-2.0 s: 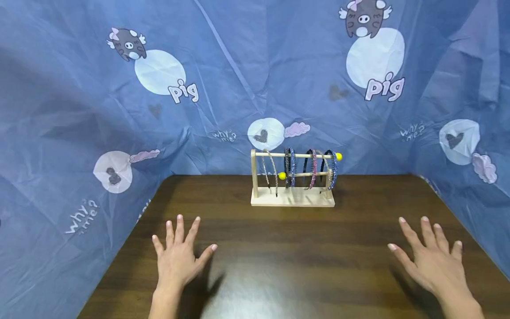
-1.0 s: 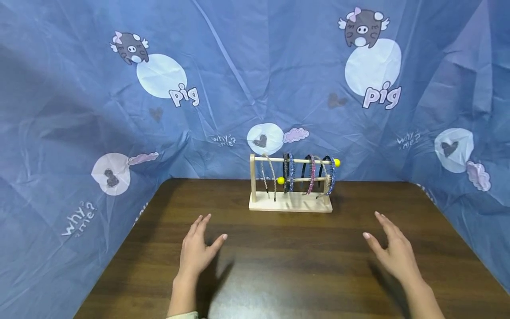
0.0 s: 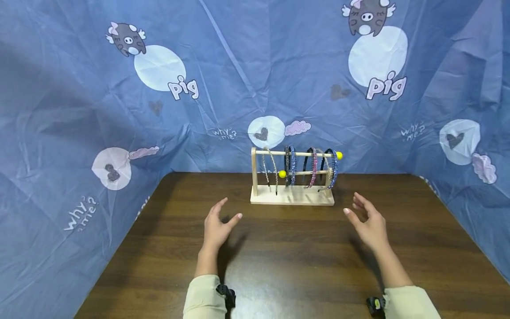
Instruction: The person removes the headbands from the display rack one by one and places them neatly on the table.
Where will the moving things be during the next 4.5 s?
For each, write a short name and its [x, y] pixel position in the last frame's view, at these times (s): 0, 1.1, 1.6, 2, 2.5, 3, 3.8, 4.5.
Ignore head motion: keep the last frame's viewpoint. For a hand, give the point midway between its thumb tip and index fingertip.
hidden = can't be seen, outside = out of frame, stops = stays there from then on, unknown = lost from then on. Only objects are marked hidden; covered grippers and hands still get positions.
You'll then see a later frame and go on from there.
blue beaded headband: [331, 167] [331, 167] [331, 167] [331, 167] [331, 167] [331, 167] [331, 164] [337, 155]
left hand: [233, 204] [247, 192] [253, 187] [256, 186] [256, 190] stops
right hand: [343, 199] [331, 187] [329, 182] [329, 178] [329, 175] [328, 177] [328, 176] [335, 169]

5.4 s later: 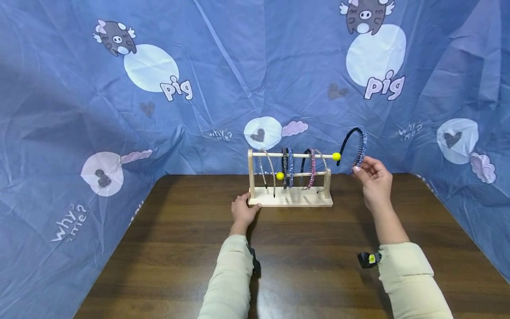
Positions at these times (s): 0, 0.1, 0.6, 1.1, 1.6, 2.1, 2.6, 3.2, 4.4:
blue beaded headband: [353, 148] [358, 151] [360, 178] [335, 197] [314, 209] [299, 215] [286, 226] [282, 233] [280, 232]
right hand: [349, 164] [351, 166] [348, 189] [327, 211] [309, 223] [296, 229] [285, 238] [280, 245] [294, 212]

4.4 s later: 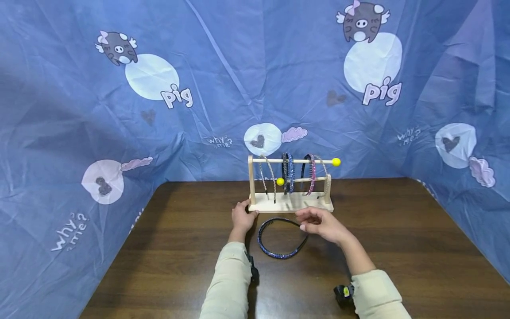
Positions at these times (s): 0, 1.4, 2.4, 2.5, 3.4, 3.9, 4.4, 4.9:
thin gold twisted headband: [321, 175] [321, 175] [321, 176] [321, 176] [339, 153] [361, 155] [363, 184] [357, 201]
right hand: [294, 217] [328, 181] [319, 186] [320, 185] [337, 169] [351, 172] [348, 193] [338, 219]

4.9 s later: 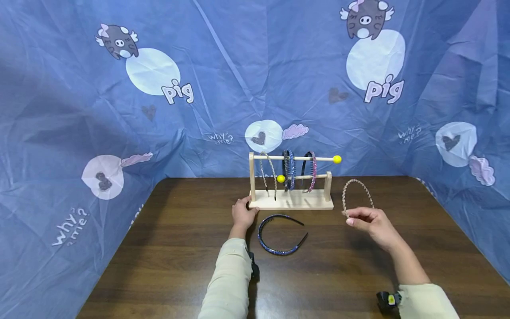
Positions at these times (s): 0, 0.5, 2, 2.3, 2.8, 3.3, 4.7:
thin gold twisted headband: [358, 198] [344, 220] [332, 235] stops
pink beaded headband: [310, 171] [310, 171] [310, 171] [310, 171] [310, 170] [309, 168] [387, 144]
right hand: [338, 216] [330, 237] [316, 211] [313, 190] [305, 179] [307, 176] [377, 153]

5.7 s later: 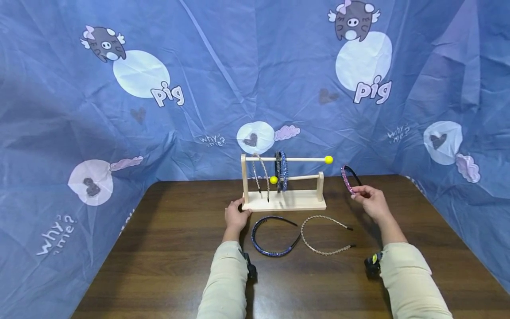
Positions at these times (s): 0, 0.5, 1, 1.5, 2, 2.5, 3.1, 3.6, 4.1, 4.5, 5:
pink beaded headband: [351, 182] [346, 194] stops
blue beaded headband: [284, 171] [284, 171] [284, 171] [284, 171] [284, 171] [284, 171] [284, 171] [283, 172] [290, 169] [297, 163] [308, 157]
right hand: [345, 192] [338, 202] [338, 208] [335, 201] [322, 188] [303, 186] [287, 185] [282, 186] [286, 182] [293, 176] [305, 171]

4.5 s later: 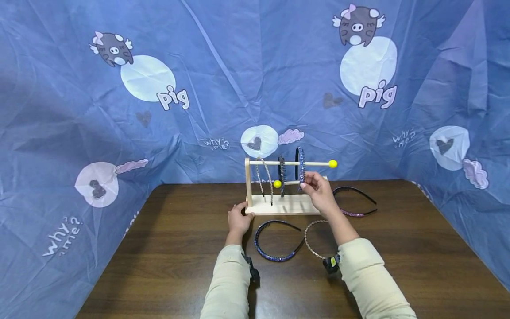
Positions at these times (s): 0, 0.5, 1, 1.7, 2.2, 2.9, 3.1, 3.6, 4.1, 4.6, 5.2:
blue beaded headband: [300, 167] [312, 161] [327, 157] [352, 159] [373, 169] [394, 188] [400, 191] [411, 198] [404, 205] [401, 209] [402, 210]
right hand: [297, 180] [309, 175] [323, 172] [345, 172] [362, 181] [376, 195] [379, 197] [386, 204] [388, 212] [386, 215] [380, 206]

